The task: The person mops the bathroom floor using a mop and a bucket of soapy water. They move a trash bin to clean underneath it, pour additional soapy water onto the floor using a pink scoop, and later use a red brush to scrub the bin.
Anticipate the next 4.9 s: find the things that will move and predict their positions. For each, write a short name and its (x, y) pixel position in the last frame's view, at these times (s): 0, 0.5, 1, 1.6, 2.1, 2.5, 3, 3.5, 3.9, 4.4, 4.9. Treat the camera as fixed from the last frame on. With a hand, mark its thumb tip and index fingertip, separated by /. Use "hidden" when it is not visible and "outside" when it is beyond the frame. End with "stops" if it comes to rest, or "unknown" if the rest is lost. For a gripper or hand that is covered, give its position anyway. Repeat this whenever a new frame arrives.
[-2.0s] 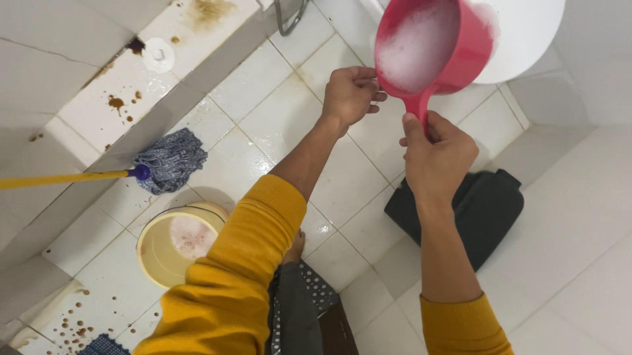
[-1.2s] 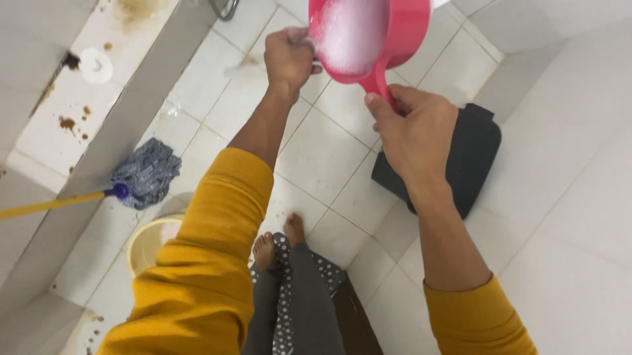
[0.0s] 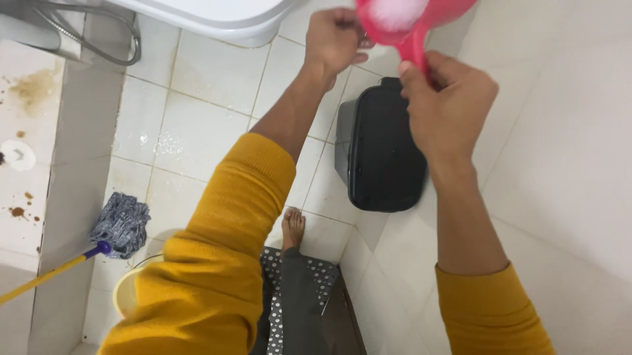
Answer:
pink plastic scoop: (410, 16) (250, 76) (121, 116) (196, 113) (316, 144) (375, 160) (414, 216) (433, 228) (354, 200) (206, 224) (168, 289)
left hand: (362, 25)/(370, 24) (213, 109)/(220, 103) (75, 179)/(78, 168) (142, 194)/(155, 193) (265, 193)/(273, 192) (323, 202)/(331, 203) (363, 235)/(371, 232) (380, 251)/(387, 247) (318, 236)/(322, 233) (164, 284)/(174, 275) (2, 352)/(7, 350)
right hand: (406, 63)/(410, 59) (248, 172)/(257, 152) (90, 228)/(87, 210) (129, 235)/(127, 208) (266, 226)/(271, 209) (325, 245)/(331, 232) (363, 279)/(370, 273) (378, 290)/(385, 284) (320, 283)/(323, 274) (183, 320)/(183, 311) (138, 337)/(137, 328)

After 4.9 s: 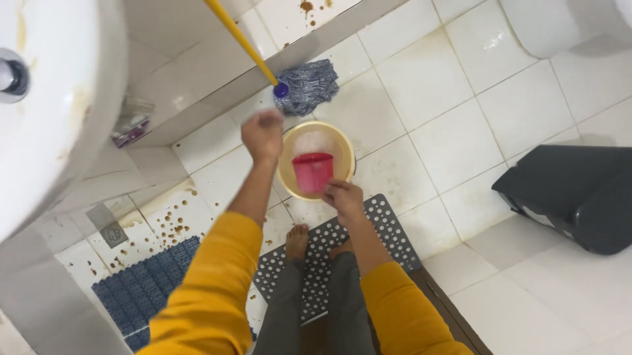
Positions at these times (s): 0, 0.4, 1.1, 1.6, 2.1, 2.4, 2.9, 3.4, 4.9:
pink plastic scoop: (314, 173) (289, 154) stops
yellow-handled string mop: (247, 47) (218, 3) outside (345, 25) (283, 169) (228, 196) (219, 200) (334, 175) (291, 188)
left hand: (275, 114)/(276, 116) outside outside unknown
right hand: (329, 188)/(327, 181) (277, 52)/(281, 46) outside (230, 59)/(221, 28) (200, 232)/(197, 202) (139, 263)/(115, 247) (164, 240)/(147, 230) (297, 206)/(291, 198) (172, 256)/(195, 244)

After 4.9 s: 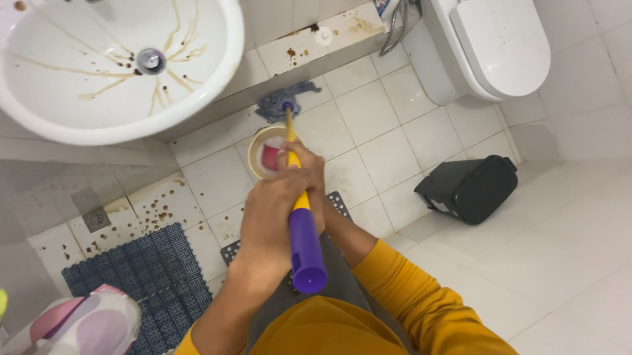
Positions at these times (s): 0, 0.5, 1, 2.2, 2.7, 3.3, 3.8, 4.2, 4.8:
yellow-handled string mop: (294, 163) (181, 193) (242, 177) (131, 227) (168, 211) (329, 140) (349, 139) (247, 179) (115, 230)
left hand: (319, 204)/(317, 186) (134, 230)/(142, 219) (219, 215)/(223, 201) (86, 288)/(90, 277) (136, 275)/(145, 262) (320, 169)/(330, 162) (351, 164)/(355, 158) (241, 225)/(240, 219) (55, 288)/(58, 269)
right hand: (278, 148)/(281, 150) (206, 183)/(206, 177) (256, 168)/(253, 161) (161, 200)/(152, 194) (187, 199)/(183, 191) (331, 133)/(327, 123) (344, 124)/(350, 117) (253, 160)/(251, 153) (141, 208)/(138, 202)

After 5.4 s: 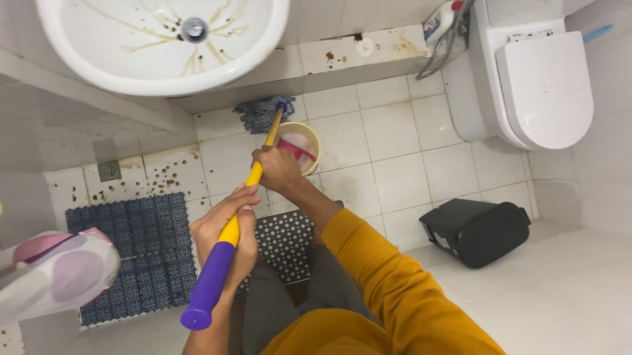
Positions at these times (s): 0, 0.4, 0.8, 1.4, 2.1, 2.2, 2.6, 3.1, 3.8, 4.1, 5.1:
yellow-handled string mop: (256, 175) (382, 155) (443, 145) (343, 202) (351, 209) (375, 204) (404, 202) (328, 231) (369, 213) (424, 196) (283, 13)
left hand: (245, 207)/(256, 197) (389, 181)/(398, 176) (448, 157)/(456, 157) (334, 243)/(341, 240) (335, 246)/(343, 243) (361, 235)/(370, 234) (397, 223)/(403, 224) (301, 294)/(316, 280) (405, 284)/(384, 272) (444, 250)/(446, 246) outside
right hand: (254, 171)/(257, 164) (368, 150)/(372, 147) (427, 143)/(433, 143) (343, 183)/(344, 179) (353, 199)/(356, 186) (373, 196)/(378, 185) (402, 190)/(405, 184) (330, 212)/(338, 204) (363, 197)/(370, 194) (414, 181)/(416, 175) (297, 52)/(296, 46)

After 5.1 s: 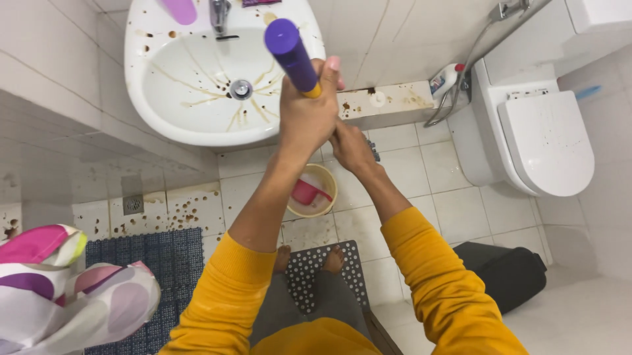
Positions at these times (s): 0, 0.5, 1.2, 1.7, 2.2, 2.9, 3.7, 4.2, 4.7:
yellow-handled string mop: (326, 110) (345, 90) (344, 62) (355, 54) (342, 66) (304, 62) (333, 71) (351, 66) (377, 135)
left hand: (336, 60)/(340, 86) (384, 53)/(375, 56) (406, 21)/(396, 22) (406, 6)/outside (392, 20)/(377, 10) (370, 21)/(360, 25) (378, 26)/(373, 32) (387, 24)/(375, 7) (387, 25)/(372, 7)
right hand: (330, 133)/(329, 128) (403, 123)/(402, 119) (452, 38)/(448, 34) outside (427, 10)/(426, 9) (473, 88)/(471, 87) (404, 15)/(402, 14) (396, 4)/(396, 3) (407, 8)/(407, 7)

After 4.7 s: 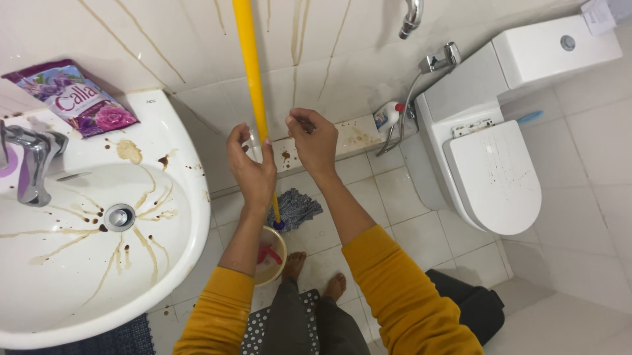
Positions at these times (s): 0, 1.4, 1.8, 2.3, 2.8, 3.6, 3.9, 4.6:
left hand: (268, 140)/(245, 125) (584, 195)/(581, 182) (581, 166)/(575, 157) (568, 137)/(562, 129) (545, 129)/(538, 121) (550, 119)/(541, 111) (538, 116)/(531, 108) (529, 117)/(523, 112)
right hand: (289, 119)/(291, 113) (607, 202)/(603, 198) (604, 167)/(599, 165) (575, 129)/(571, 126) (536, 116)/(534, 115) (517, 115)/(518, 115) (510, 108)/(510, 112) (509, 111)/(510, 110)

